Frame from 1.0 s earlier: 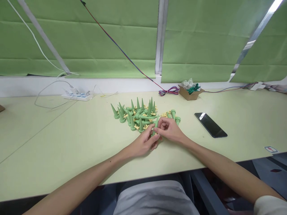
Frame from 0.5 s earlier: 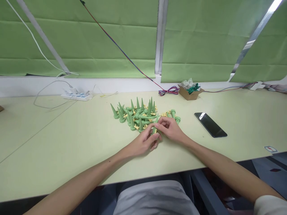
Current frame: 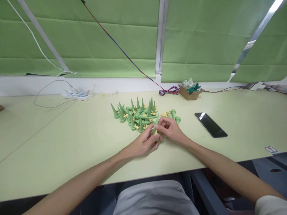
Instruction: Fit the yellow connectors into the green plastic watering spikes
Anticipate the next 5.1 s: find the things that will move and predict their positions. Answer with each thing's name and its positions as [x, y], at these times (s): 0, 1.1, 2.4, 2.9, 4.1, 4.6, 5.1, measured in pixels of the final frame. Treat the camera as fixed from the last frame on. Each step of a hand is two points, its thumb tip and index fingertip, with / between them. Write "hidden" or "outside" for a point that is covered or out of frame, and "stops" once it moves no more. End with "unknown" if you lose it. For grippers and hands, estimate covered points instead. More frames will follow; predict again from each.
green watering spike with yellow valve: [156, 127] [155, 127] [154, 131] [153, 136] stops
left hand: [160, 134]/[159, 136] [160, 134]/[161, 134] [160, 137]/[158, 121] [161, 143]/[158, 138] [156, 134]/[155, 136] [155, 134]/[155, 137] [155, 134]/[156, 138]
right hand: [153, 128]/[160, 130] [153, 126]/[160, 129] [161, 116]/[167, 125] [167, 111]/[172, 119] [163, 111]/[163, 113] [165, 116]/[164, 119] [165, 117]/[164, 118]

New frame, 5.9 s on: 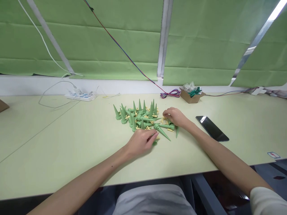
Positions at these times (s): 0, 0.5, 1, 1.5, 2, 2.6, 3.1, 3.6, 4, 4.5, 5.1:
green watering spike with yellow valve: [154, 140] [154, 140] [154, 140] [154, 139] [154, 139] [157, 139] [152, 129] stops
small yellow connector: [164, 116] [161, 120] [155, 125] [158, 122] [160, 119] [161, 117] [163, 119] [161, 122] [159, 123] stops
left hand: [156, 134]/[153, 142] [155, 132]/[157, 133] [154, 130]/[155, 134] [159, 135]/[154, 138] [163, 142]/[157, 143] [162, 147]/[162, 137] [157, 131]/[156, 123] stops
right hand: [166, 115]/[163, 118] [162, 119]/[162, 119] [157, 125]/[156, 126] [160, 121]/[158, 124] [162, 119]/[161, 122] [163, 118]/[161, 119] [165, 118]/[164, 123] [162, 123]/[162, 127] [161, 123]/[160, 126] [160, 124]/[157, 125] [159, 124]/[156, 125]

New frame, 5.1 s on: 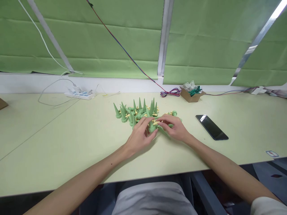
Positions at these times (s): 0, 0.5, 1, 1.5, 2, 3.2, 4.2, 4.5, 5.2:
right hand: [159, 123]/[156, 124] [158, 124]/[155, 123] [158, 124]/[156, 124] [158, 123]/[158, 127] [159, 121]/[165, 130] [159, 123]/[163, 130] [159, 125]/[156, 124] [159, 124]/[158, 126] [161, 120]/[163, 127]

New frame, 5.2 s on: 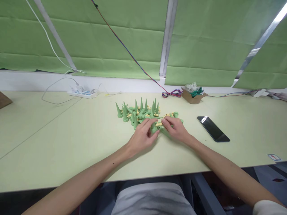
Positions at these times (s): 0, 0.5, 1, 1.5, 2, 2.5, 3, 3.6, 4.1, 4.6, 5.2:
green watering spike with yellow valve: [154, 127] [153, 127] [154, 128] [154, 127] [154, 128] [155, 128] [155, 119] [152, 123] [152, 123] [152, 125] [152, 127]
left hand: [158, 131]/[159, 121] [158, 130]/[159, 121] [158, 132]/[159, 122] [158, 131]/[159, 122] [158, 132]/[159, 123] [159, 132]/[160, 123] [157, 124]/[154, 115] [157, 124]/[155, 127] [158, 124]/[155, 127] [157, 127]/[155, 128] [157, 128]/[155, 130]
right hand: [162, 120]/[165, 128] [160, 125]/[158, 124] [160, 123]/[164, 130] [160, 124]/[161, 127] [159, 126]/[162, 128] [160, 125]/[166, 131] [162, 123]/[165, 129] [159, 127]/[158, 128] [158, 128]/[159, 128] [158, 129]/[159, 131] [159, 129]/[160, 131]

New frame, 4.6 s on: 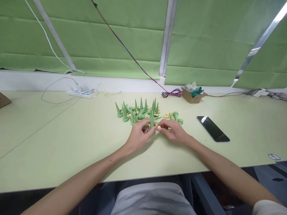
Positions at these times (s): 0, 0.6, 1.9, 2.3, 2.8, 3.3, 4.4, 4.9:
left hand: [157, 127]/[155, 128] [156, 128]/[155, 130] [155, 129]/[159, 130] [153, 130]/[159, 131] [153, 131]/[158, 131] [158, 128]/[155, 131] [163, 132]/[157, 130] [163, 133]/[157, 132]
right hand: [158, 129]/[159, 131] [158, 129]/[160, 131] [159, 129]/[161, 131] [159, 129]/[160, 132] [159, 129]/[160, 132] [159, 128]/[161, 131] [160, 126]/[167, 132] [160, 127]/[168, 133]

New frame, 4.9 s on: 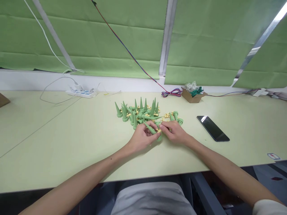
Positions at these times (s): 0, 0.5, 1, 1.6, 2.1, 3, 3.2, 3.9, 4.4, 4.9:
green watering spike with yellow valve: [152, 130] [152, 132] [152, 133] [152, 134] [153, 136] [153, 137] [153, 137] [153, 137] [152, 137] [154, 130]
left hand: [163, 133]/[157, 132] [161, 134]/[157, 134] [159, 134]/[157, 134] [158, 134]/[156, 136] [156, 134]/[156, 137] [155, 134]/[155, 139] [155, 135]/[155, 140] [155, 135]/[154, 140] [155, 135]/[155, 139] [160, 133]/[158, 131]
right hand: [160, 126]/[168, 133] [159, 127]/[168, 133] [159, 127]/[167, 133] [158, 128]/[166, 134] [158, 128]/[166, 134] [157, 128]/[165, 135] [158, 129]/[165, 135] [157, 129]/[165, 136] [157, 129]/[165, 135] [162, 119]/[167, 128]

